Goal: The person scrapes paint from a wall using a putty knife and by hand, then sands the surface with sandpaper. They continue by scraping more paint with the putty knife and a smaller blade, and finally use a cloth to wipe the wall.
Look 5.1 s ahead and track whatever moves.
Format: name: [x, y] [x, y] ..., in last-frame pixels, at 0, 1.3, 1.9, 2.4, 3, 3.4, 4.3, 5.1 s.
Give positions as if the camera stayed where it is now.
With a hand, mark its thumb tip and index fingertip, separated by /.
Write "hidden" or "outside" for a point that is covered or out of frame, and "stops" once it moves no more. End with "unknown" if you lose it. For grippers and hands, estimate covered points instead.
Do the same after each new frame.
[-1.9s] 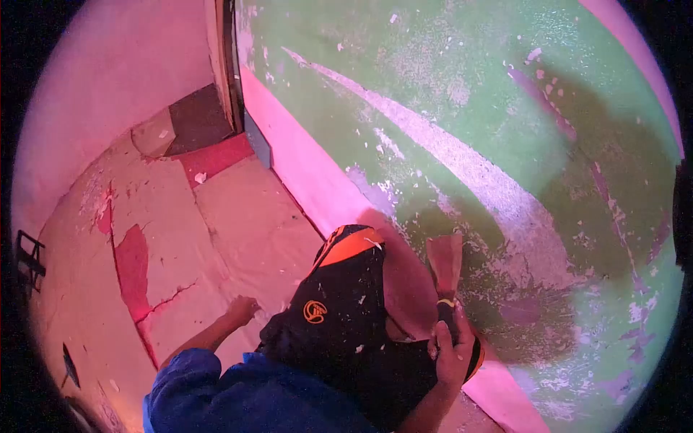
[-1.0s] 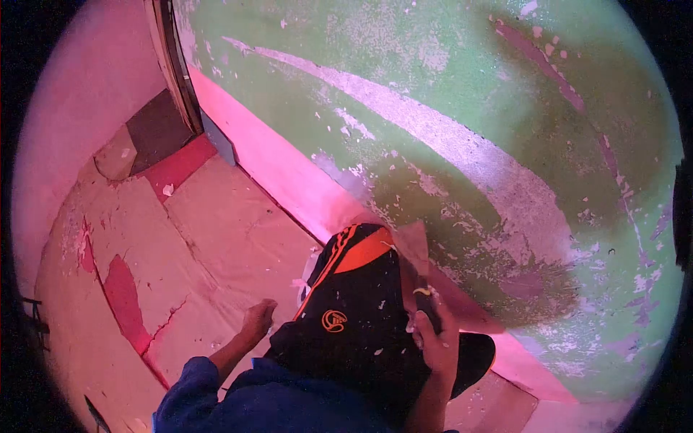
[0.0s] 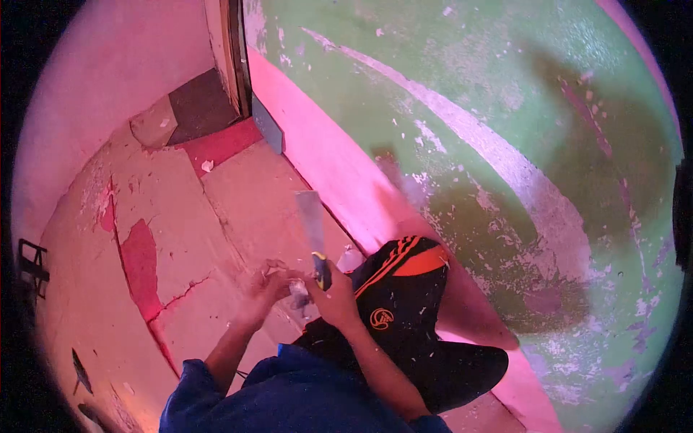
putty knife with black and yellow handle: [317, 245] [394, 136] [404, 151] [438, 197] [505, 171] [580, 326] [500, 320] [439, 98]
pale strip of peeled paint: hidden [366, 60] [366, 60] [376, 71] [452, 157] [531, 260] [475, 308] [491, 179]
left hand: [280, 274]/[284, 269] [334, 48]/[335, 46] [339, 55]/[340, 60] [374, 86]/[367, 90] [445, 243]/[440, 246] [446, 163]/[455, 164] [427, 93]/[425, 91] [430, 132]/[437, 126]
right hand: [306, 277]/[316, 269] [382, 169]/[389, 176] [390, 183]/[396, 184] [421, 233]/[424, 232] [455, 199]/[456, 209] [528, 322]/[538, 328] [465, 332]/[467, 331] [447, 122]/[456, 133]

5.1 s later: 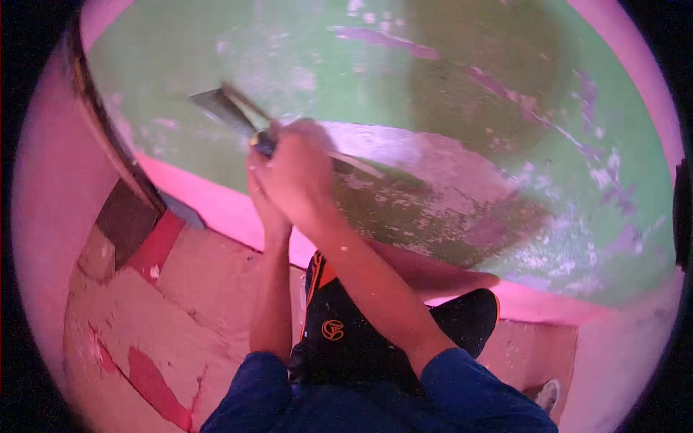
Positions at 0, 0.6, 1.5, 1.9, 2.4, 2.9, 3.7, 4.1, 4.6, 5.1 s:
putty knife with black and yellow handle: [247, 128] [308, 138] [539, 315] [500, 343] [467, 331] [550, 349] [528, 331] [520, 292] [489, 270] [417, 202]
pale strip of peeled paint: [346, 160] [374, 188] [480, 288] [462, 349] [455, 335] [521, 350] hidden hidden hidden hidden
left hand: [265, 157]/[272, 146] [288, 136]/[312, 137] [483, 328]/[487, 300] [438, 348]/[445, 341] [434, 335]/[438, 318] [418, 298]/[408, 290] [307, 141]/[297, 122] [297, 132]/[294, 125] [314, 147]/[311, 145] [305, 133]/[297, 128]
right hand: [264, 144]/[283, 145] [304, 167]/[313, 172] [507, 330]/[507, 330] [471, 366]/[473, 357] [449, 342]/[455, 330] [528, 350]/[521, 356] [506, 339]/[520, 334] [494, 301]/[502, 292] [447, 290]/[452, 280] [384, 234]/[389, 218]

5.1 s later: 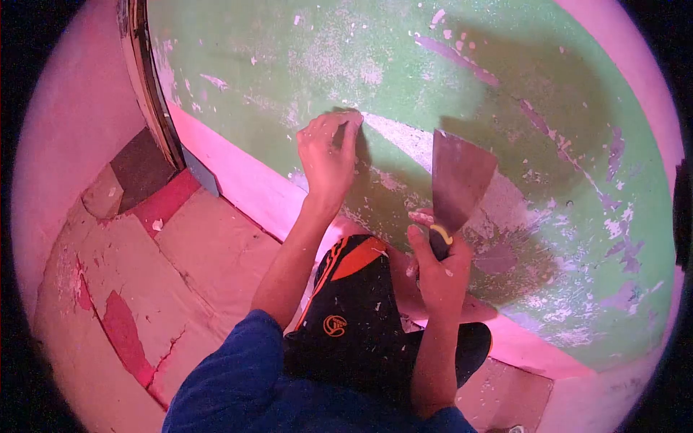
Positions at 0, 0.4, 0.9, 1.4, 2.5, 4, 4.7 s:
putty knife with black and yellow handle: [449, 211] [405, 133] [418, 139] [487, 199] [537, 391] [534, 367] [515, 229]
pale strip of peeled paint: [368, 119] [382, 134] [404, 146] [445, 173] hidden hidden hidden
left hand: [359, 122]/[353, 115] [376, 148]/[372, 144] [369, 166]/[380, 166] [436, 171]/[455, 186] [425, 153]/[420, 135] [418, 145]/[416, 140] [430, 153]/[428, 151]
right hand: [412, 233]/[419, 220] [383, 152]/[394, 166] [411, 153]/[414, 169] [457, 217]/[453, 227] [515, 398]/[519, 397] [515, 361]/[514, 365] [474, 231]/[481, 240]

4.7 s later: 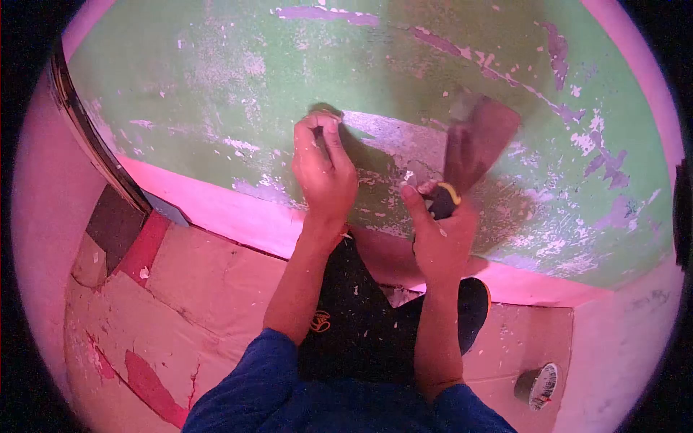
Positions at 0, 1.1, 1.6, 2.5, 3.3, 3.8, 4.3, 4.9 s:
putty knife with black and yellow handle: [460, 173] [467, 179] [542, 265] [515, 297] [431, 302] [458, 268] [439, 253] [445, 245]
pale strip of peeled paint: [342, 119] [419, 173] [489, 215] [482, 293] [390, 260] hidden hidden hidden
left hand: [332, 122]/[331, 120] [423, 224]/[421, 222] [364, 147]/[358, 134] [466, 303]/[479, 287] [388, 243]/[388, 230] [255, 300]/[253, 282] [276, 296]/[271, 294] [283, 275]/[275, 270]
right hand: [410, 189]/[424, 196] [431, 180]/[433, 187] [505, 255]/[501, 256] [481, 293]/[484, 294] [403, 304]/[403, 294] [424, 272]/[424, 268] [403, 260]/[410, 252] [409, 253]/[418, 246]

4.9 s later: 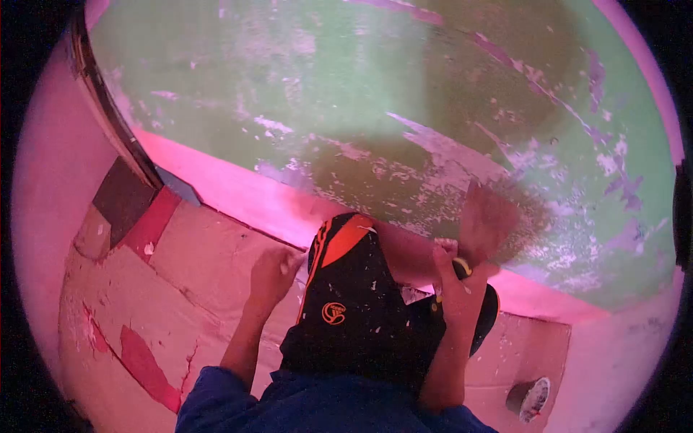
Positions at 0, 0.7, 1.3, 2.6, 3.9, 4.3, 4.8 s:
putty knife with black and yellow handle: [472, 247] [482, 227] [471, 175] [508, 233] [482, 184] [466, 159] [491, 195]
pale strip of peeled paint: hidden hidden hidden hidden [411, 133] [419, 142] [453, 168]
left hand: [301, 263]/[293, 258] [402, 147]/[400, 139] [419, 163]/[419, 162] [386, 120]/[385, 116] [405, 147]/[402, 144] [416, 178]/[409, 172] [413, 149]/[414, 144]
right hand: [438, 251]/[445, 245] [450, 225]/[449, 226] [441, 169]/[445, 171] [474, 230]/[477, 231] [442, 174]/[454, 166] [432, 158]/[433, 164] [460, 184]/[466, 178]

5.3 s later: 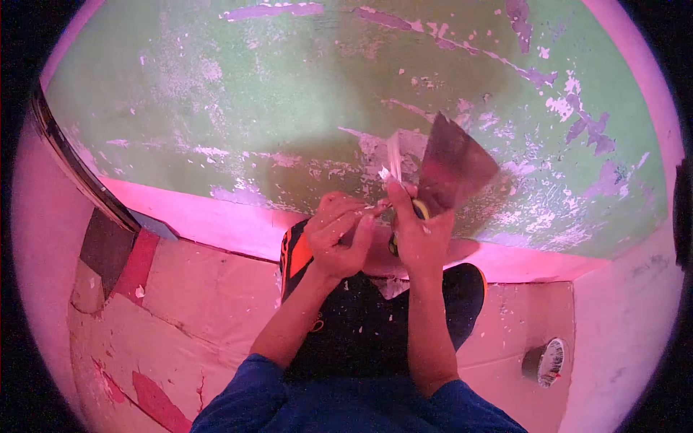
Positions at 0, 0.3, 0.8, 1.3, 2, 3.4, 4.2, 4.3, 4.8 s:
putty knife with black and yellow handle: [439, 193] [477, 223] [509, 264] [498, 284] [434, 271] [449, 261] [457, 211] [462, 211] [473, 220]
pale strip of peeled paint: [392, 168] [427, 176] [457, 196] [451, 275] [393, 279] [290, 255] [314, 170] [316, 170] hidden
left hand: [376, 213]/[378, 209] [374, 188]/[384, 190] [333, 141]/[336, 130] [456, 285]/[468, 268] [395, 283]/[394, 268] [311, 240]/[301, 234] [333, 139]/[329, 129] [333, 138]/[329, 128] [337, 135]/[336, 131]
right hand: [392, 185]/[394, 194] [435, 210]/[436, 216] [480, 247]/[476, 249] [454, 278]/[466, 275] [398, 278]/[405, 283] [431, 261]/[414, 266] [418, 211]/[424, 203] [422, 210]/[429, 202] [436, 216]/[441, 209]

